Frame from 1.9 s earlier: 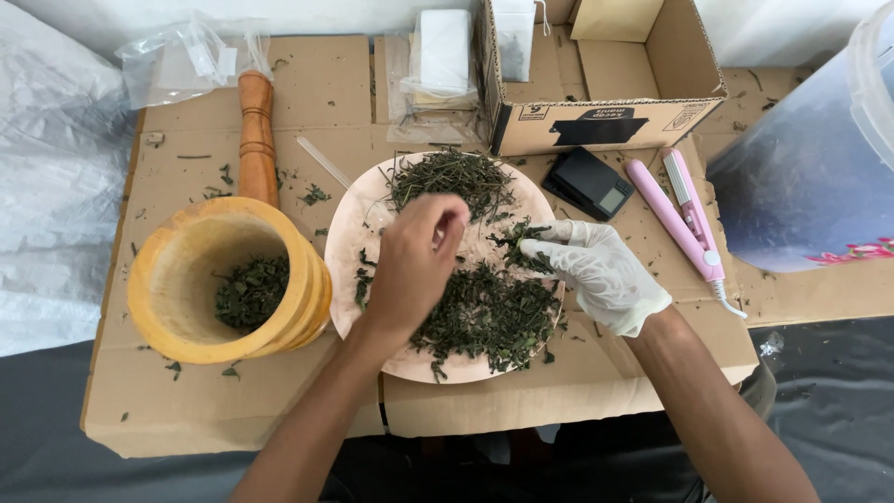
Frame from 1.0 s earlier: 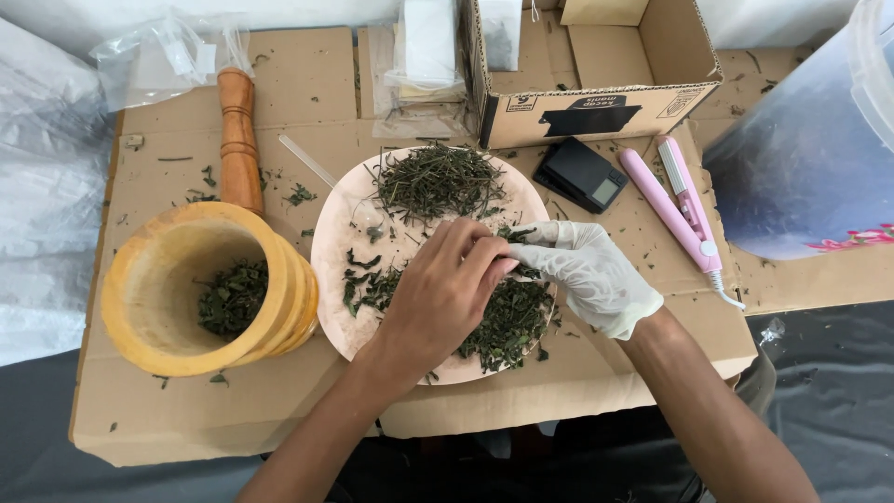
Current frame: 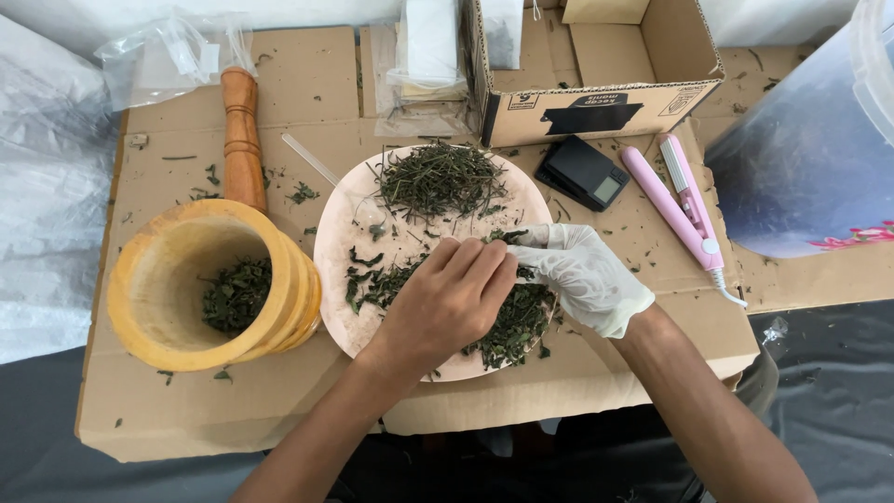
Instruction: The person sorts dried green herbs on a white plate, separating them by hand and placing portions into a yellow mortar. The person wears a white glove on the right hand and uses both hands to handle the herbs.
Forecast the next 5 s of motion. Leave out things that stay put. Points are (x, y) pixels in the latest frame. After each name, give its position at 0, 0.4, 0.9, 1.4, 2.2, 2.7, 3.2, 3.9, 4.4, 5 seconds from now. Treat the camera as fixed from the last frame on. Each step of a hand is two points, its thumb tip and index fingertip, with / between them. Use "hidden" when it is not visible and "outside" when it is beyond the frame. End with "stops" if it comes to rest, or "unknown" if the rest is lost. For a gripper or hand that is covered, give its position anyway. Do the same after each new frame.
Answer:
clump of dried green herbs: (514, 251) (513, 252) (512, 252) (505, 253) (519, 250) (514, 215) (179, 239) hidden hidden hidden
left hand: (495, 254)/(505, 265) (487, 262)/(498, 260) (498, 263)/(503, 268) (488, 259)/(490, 272) (460, 270)/(455, 269) (451, 272)/(443, 273) (466, 297)/(459, 291) (420, 283)/(421, 280) (435, 272)/(446, 261) (496, 344)/(477, 331)
right hand: (503, 256)/(507, 237) (508, 261)/(509, 241) (498, 263)/(502, 239) (490, 263)/(493, 245) (508, 252)/(518, 229) (521, 217)/(531, 196) (186, 252)/(176, 245) (482, 226)/(466, 217) (537, 268)/(483, 252) (515, 313)/(485, 271)

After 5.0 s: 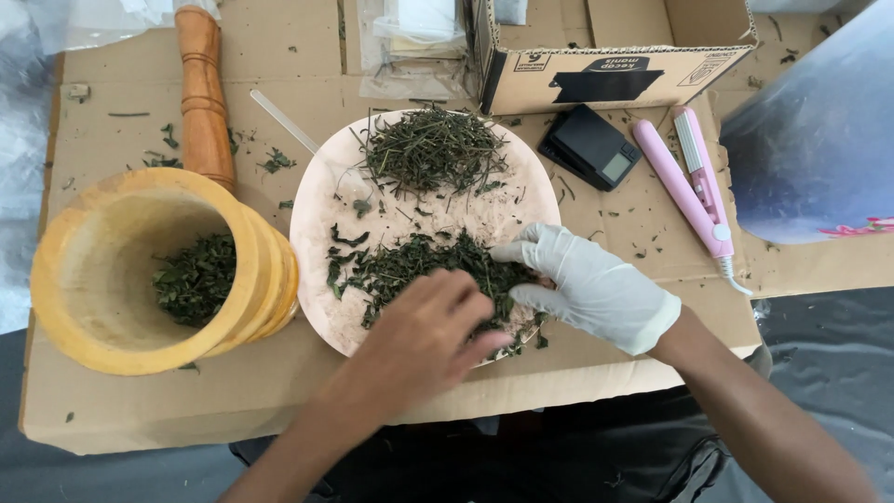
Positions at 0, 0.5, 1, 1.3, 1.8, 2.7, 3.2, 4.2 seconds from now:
clump of dried green herbs: hidden hidden (502, 264) (491, 264) (515, 235) (540, 207) hidden hidden
left hand: (504, 334)/(481, 317) (492, 307)/(471, 297) (475, 271)/(481, 285) (471, 262)/(483, 276) (448, 262)/(464, 272) (456, 278)/(465, 278) (461, 285)/(464, 263) (470, 184)/(457, 189)
right hand: (524, 299)/(492, 253) (537, 296)/(509, 249) (500, 278)/(478, 245) (490, 276)/(476, 256) (514, 251)/(508, 224) (554, 213)/(548, 191) (148, 261)/(121, 212) (523, 297)/(508, 283)

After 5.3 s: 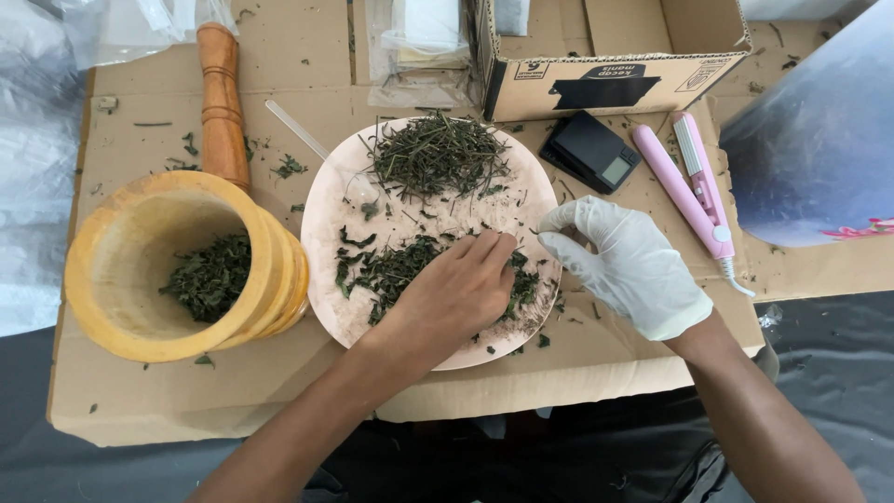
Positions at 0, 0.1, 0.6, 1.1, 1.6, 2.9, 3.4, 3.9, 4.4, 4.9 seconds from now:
clump of dried green herbs: hidden hidden hidden hidden (452, 277) (520, 231) (502, 213) (530, 225) (545, 224) (539, 232)
left hand: (484, 270)/(483, 276) (476, 265)/(479, 269) (409, 170)/(419, 178) (422, 178)/(419, 188) (441, 227)/(428, 229) (432, 249)/(420, 250) (454, 260)/(442, 255) (467, 239)/(457, 246) (515, 220)/(530, 218) (515, 230)/(511, 235)
right hand: (546, 247)/(544, 234) (548, 246)/(546, 233) (484, 156)/(485, 141) (504, 233)/(489, 210) (473, 293)/(445, 271) (504, 232)/(503, 191) (510, 200)/(490, 178) (528, 230)/(525, 197) (538, 221)/(537, 202) (533, 223)/(530, 203)

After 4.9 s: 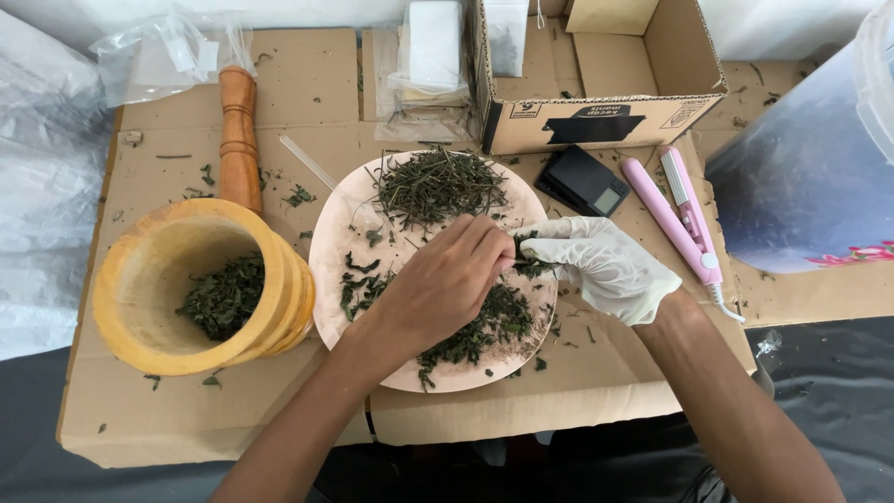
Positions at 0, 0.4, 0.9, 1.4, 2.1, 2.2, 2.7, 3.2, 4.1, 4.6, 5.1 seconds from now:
small pinch of dried green herbs: hidden hidden hidden hidden hidden hidden hidden (482, 301) (502, 291) (524, 250) hidden
left hand: (503, 253)/(501, 258) (476, 242)/(474, 251) (499, 251)/(490, 264) (438, 212)/(417, 220) (418, 277)/(412, 288) (389, 289)/(395, 283) (414, 283)/(435, 268) (436, 297)/(441, 289) (460, 306)/(457, 306) (458, 275)/(464, 274) (440, 277)/(452, 261)
right hand: (522, 247)/(520, 228) (518, 252)/(516, 238) (522, 247)/(521, 228) (529, 249)/(530, 227) (186, 306)/(157, 265) (214, 289)/(156, 251) (500, 318)/(474, 275) (472, 322)/(458, 276) (496, 289)/(486, 271) (530, 252)/(527, 231) (201, 296)/(156, 243)

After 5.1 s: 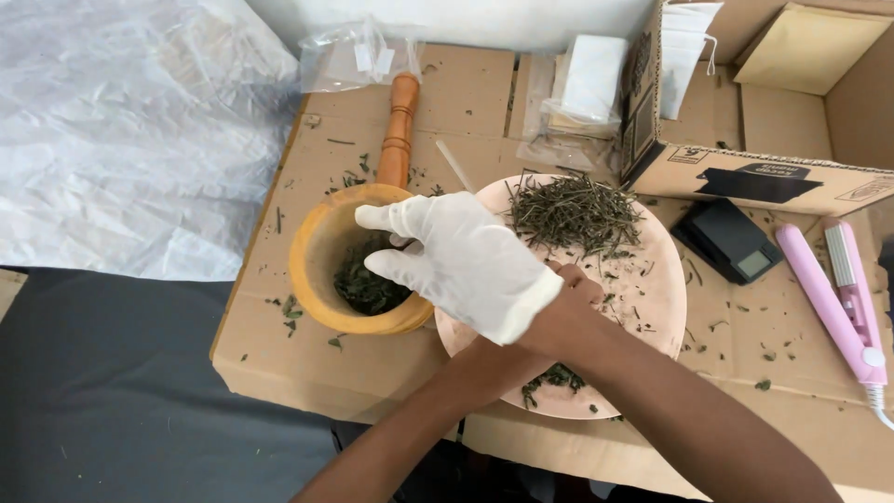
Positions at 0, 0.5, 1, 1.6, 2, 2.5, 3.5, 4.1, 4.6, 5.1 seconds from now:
left hand: (563, 298)/(579, 285) (586, 215)/(603, 207) (549, 273)/(556, 272) (540, 315)/(548, 312) (547, 316)/(557, 320) (561, 311)/(574, 310) (550, 329)/(545, 331) (519, 316)/(540, 317) (559, 293)/(564, 294) (464, 233)/(464, 184)
right hand: (387, 267)/(361, 216) (666, 244)/(655, 213) (570, 335)/(551, 299) (583, 332)/(563, 310) (603, 336)/(588, 312) (594, 332)/(579, 312) (596, 341)/(583, 319) (583, 360)/(569, 341) (628, 332)/(631, 303) (524, 226)/(509, 199)

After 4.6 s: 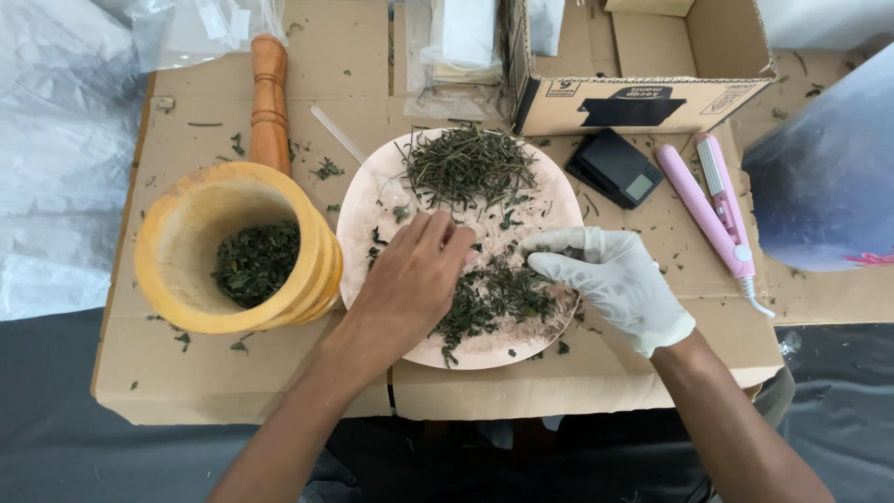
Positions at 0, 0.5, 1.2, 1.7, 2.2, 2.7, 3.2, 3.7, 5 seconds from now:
left hand: (460, 247)/(468, 247) (321, 197)/(309, 141) (308, 240)/(309, 200) (424, 261)/(435, 264) (466, 263)/(468, 273) (463, 268)/(468, 274) (489, 238)/(489, 245) (471, 219)/(468, 201) (446, 254)/(444, 255)
right hand: (531, 273)/(532, 245) (386, 179)/(369, 152) (434, 212)/(414, 193) (495, 268)/(469, 239) (502, 280)/(483, 267) (506, 279)/(490, 275) (497, 260)/(490, 241) (528, 168)/(527, 165) (520, 302)/(505, 253)

